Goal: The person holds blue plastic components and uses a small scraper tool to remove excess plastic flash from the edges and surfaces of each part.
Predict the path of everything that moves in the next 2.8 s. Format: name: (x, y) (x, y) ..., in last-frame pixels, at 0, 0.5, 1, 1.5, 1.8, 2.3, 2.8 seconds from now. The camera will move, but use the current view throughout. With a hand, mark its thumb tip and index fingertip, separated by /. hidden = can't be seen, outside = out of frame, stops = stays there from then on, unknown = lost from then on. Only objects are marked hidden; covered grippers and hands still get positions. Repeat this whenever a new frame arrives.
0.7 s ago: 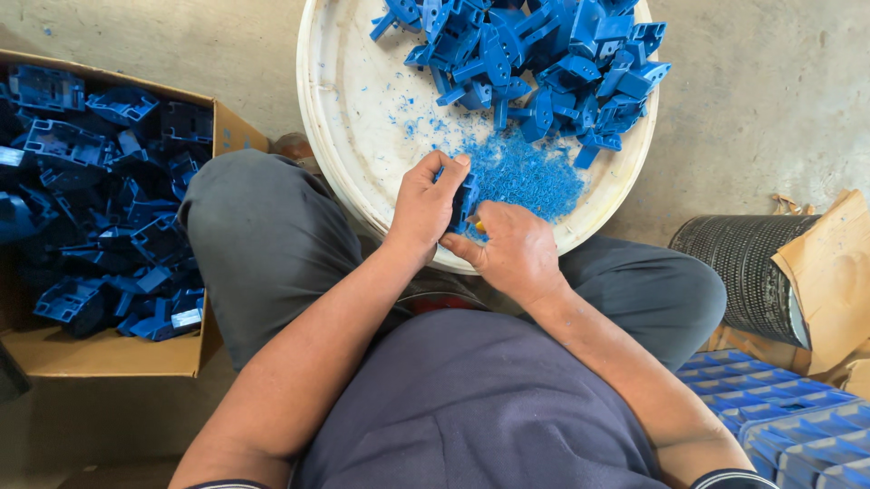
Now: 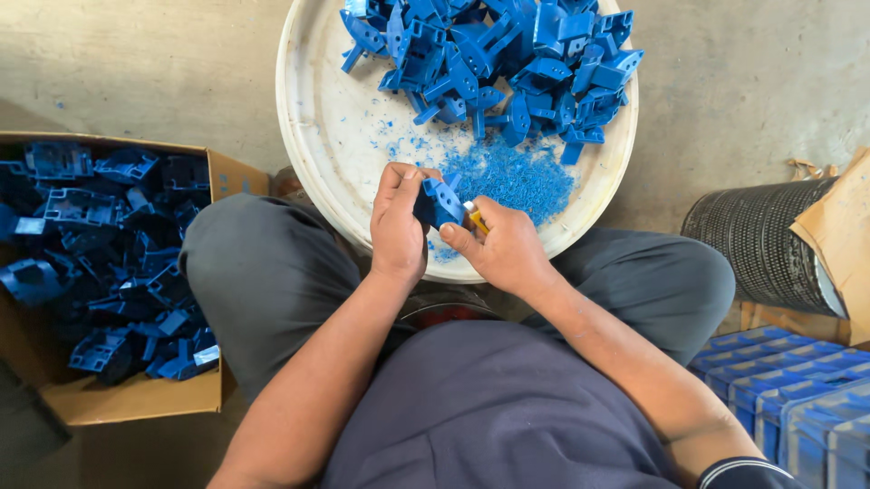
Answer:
blue plastic component: (439, 202) (440, 202) (448, 222) (448, 230) (449, 228) (445, 222) (444, 222)
small yellow scraper tool: (477, 217) (472, 226) (477, 199) (467, 206) (469, 236) (484, 232) (472, 230)
left hand: (412, 173)/(419, 180) (411, 172)/(420, 181) (438, 175)/(441, 192) (446, 182)/(443, 201) (445, 180)/(441, 199) (434, 174)/(429, 198) (433, 175)/(431, 197)
right hand: (440, 232)/(479, 235) (443, 226)/(470, 239) (483, 193)/(488, 198) (467, 203)/(484, 206) (467, 235)/(481, 236) (450, 255)/(472, 225) (439, 256)/(465, 227)

